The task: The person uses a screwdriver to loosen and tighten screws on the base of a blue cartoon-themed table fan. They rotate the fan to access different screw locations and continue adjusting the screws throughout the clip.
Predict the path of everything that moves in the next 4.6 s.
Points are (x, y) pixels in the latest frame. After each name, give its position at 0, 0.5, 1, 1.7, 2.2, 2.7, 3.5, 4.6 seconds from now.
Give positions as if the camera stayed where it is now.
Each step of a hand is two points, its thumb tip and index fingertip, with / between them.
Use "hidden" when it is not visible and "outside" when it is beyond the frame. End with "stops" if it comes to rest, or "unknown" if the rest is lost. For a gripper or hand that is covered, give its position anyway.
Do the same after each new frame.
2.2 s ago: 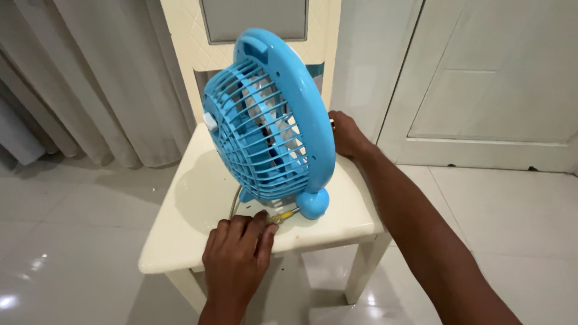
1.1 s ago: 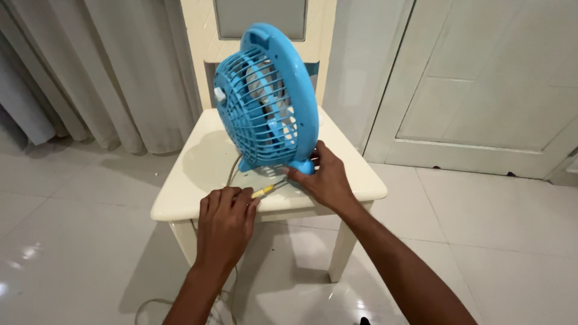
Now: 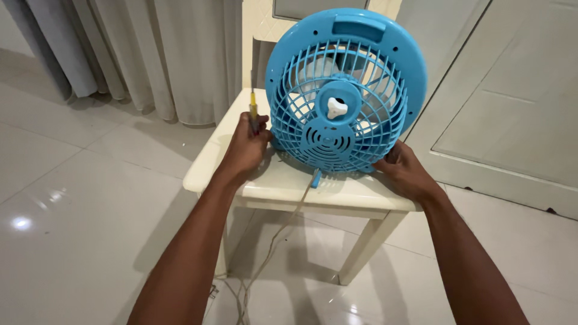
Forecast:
yellow screwdriver with red handle: (254, 111) (263, 111) (264, 116) (260, 115) (251, 155) (268, 166) (277, 154) (279, 152)
left hand: (269, 130)/(265, 119) (276, 132)/(272, 128) (283, 131)/(271, 133) (264, 127)/(262, 131) (250, 174)/(243, 159) (264, 185)/(261, 171) (276, 173)/(267, 172) (271, 177)/(271, 166)
right hand: (369, 156)/(367, 144) (368, 152)/(361, 141) (411, 135)/(368, 126) (402, 146)/(371, 134) (396, 144)/(368, 135) stops

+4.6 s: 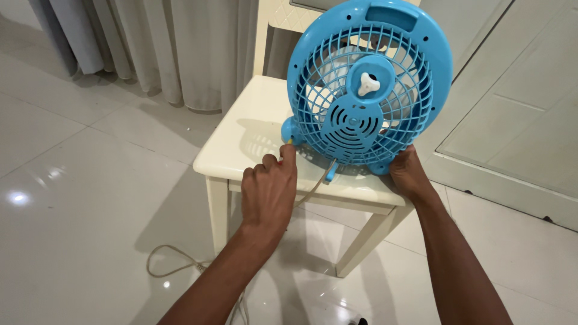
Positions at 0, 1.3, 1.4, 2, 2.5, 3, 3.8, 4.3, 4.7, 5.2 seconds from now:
left hand: (279, 167)/(280, 156) (281, 171)/(280, 155) (281, 171)/(280, 154) (281, 170)/(282, 153) (284, 171)/(280, 154) (291, 161)/(277, 160) (276, 174)/(277, 155) (291, 165)/(275, 160) (283, 163)/(273, 160) (275, 175)/(277, 155)

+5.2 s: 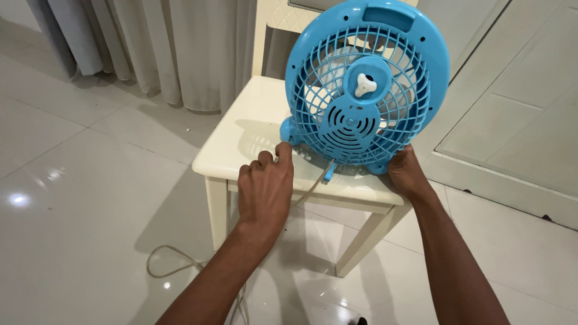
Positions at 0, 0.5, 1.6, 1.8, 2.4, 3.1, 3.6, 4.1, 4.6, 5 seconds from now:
blue cartoon table fan: (366, 88) (366, 88) (365, 89) (365, 89) (364, 91) (360, 91) (357, 93) (337, 92) (328, 88) (325, 86)
yellow screwdriver with red handle: (286, 144) (285, 145) (284, 149) (285, 146) (267, 150) (331, 121) (308, 107) (266, 93) (256, 94) (245, 93)
left hand: (273, 175)/(275, 155) (279, 168)/(273, 155) (286, 160)/(269, 163) (282, 164)/(271, 156) (266, 163)/(253, 168) (358, 145)/(321, 129) (358, 137)/(308, 112) (298, 108)/(281, 105) (282, 109)/(270, 103) (294, 116)/(268, 103)
right hand: (401, 148)/(370, 130) (399, 149)/(369, 131) (402, 145)/(369, 132) (400, 146)/(369, 132) (397, 153)/(372, 129) (382, 157)/(382, 133) (359, 157)/(375, 150) (325, 178)/(351, 145) (288, 175)/(311, 132) (321, 167)/(335, 142)

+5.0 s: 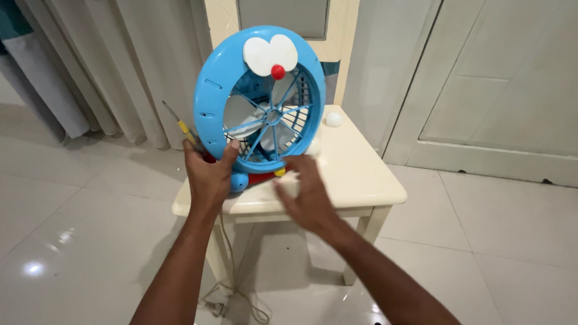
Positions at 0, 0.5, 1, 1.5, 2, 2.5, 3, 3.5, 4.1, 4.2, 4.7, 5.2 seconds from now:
white round plastic cap: (313, 146) (313, 146) (327, 159) (324, 157) (325, 162) (366, 149) (350, 130) (346, 127) (340, 127) stops
left hand: (237, 142)/(214, 134) (227, 136)/(212, 127) (227, 132)/(216, 134) (232, 137)/(222, 131) (231, 141)/(226, 136) (230, 140)/(222, 133) (234, 141)/(225, 134) (234, 140)/(223, 131) (215, 133)/(214, 137) (215, 135)/(212, 135) (224, 138)/(206, 135) (228, 143)/(210, 137)
right hand: (275, 183)/(284, 158) (333, 151)/(344, 137) (300, 173)/(328, 143) (305, 170)/(324, 147) (307, 175)/(326, 152) (353, 158)/(370, 141) (341, 140)/(353, 126) (338, 134)/(350, 120) (335, 152)/(360, 120) (329, 168)/(350, 134) (333, 173)/(340, 153) (328, 177)/(335, 160)

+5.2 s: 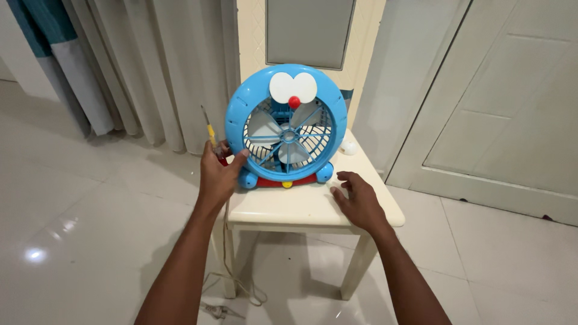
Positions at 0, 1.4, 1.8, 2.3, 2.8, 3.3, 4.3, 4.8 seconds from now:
blue cartoon table fan: (287, 127) (285, 130) (282, 126) (294, 128) (301, 130) (302, 126) (303, 135) (306, 137)
yellow screwdriver with red handle: (212, 135) (245, 134) (281, 156) (220, 141) (214, 146) stops
left hand: (246, 150)/(231, 144) (276, 150)/(246, 144) (301, 168)/(271, 161) (238, 145)/(231, 154) (228, 149)/(225, 163) (234, 155)/(228, 168) (240, 162)/(242, 152) (240, 169)/(241, 153)
right hand: (332, 190)/(339, 175) (314, 193)/(325, 167) (279, 196)/(300, 170) (303, 180)/(321, 168) (316, 169)/(328, 167) (332, 160)/(334, 154) (355, 163)/(334, 165) (355, 158)/(343, 154)

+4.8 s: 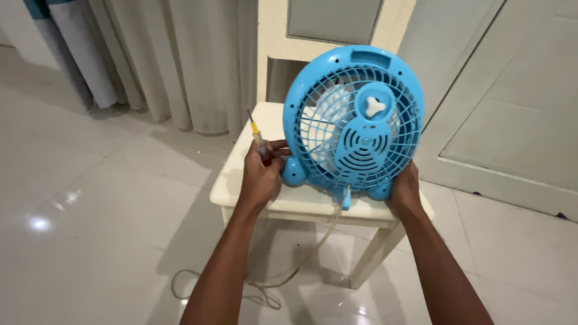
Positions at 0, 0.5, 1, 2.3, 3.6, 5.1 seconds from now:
blue cartoon table fan: (352, 126) (351, 127) (342, 121) (343, 117) stops
yellow screwdriver with red handle: (257, 135) (262, 136) (258, 131) (382, 147) (427, 145) (416, 145)
left hand: (282, 158)/(282, 141) (285, 161)/(284, 144) (281, 156)/(280, 141) (371, 169)/(366, 147) (413, 160)/(414, 153) (391, 174)/(406, 156)
right hand: (402, 151)/(385, 146) (411, 150)/(383, 145) (404, 150)/(380, 146) (400, 149)/(385, 138) (399, 150)/(385, 147) (386, 154)/(393, 133)

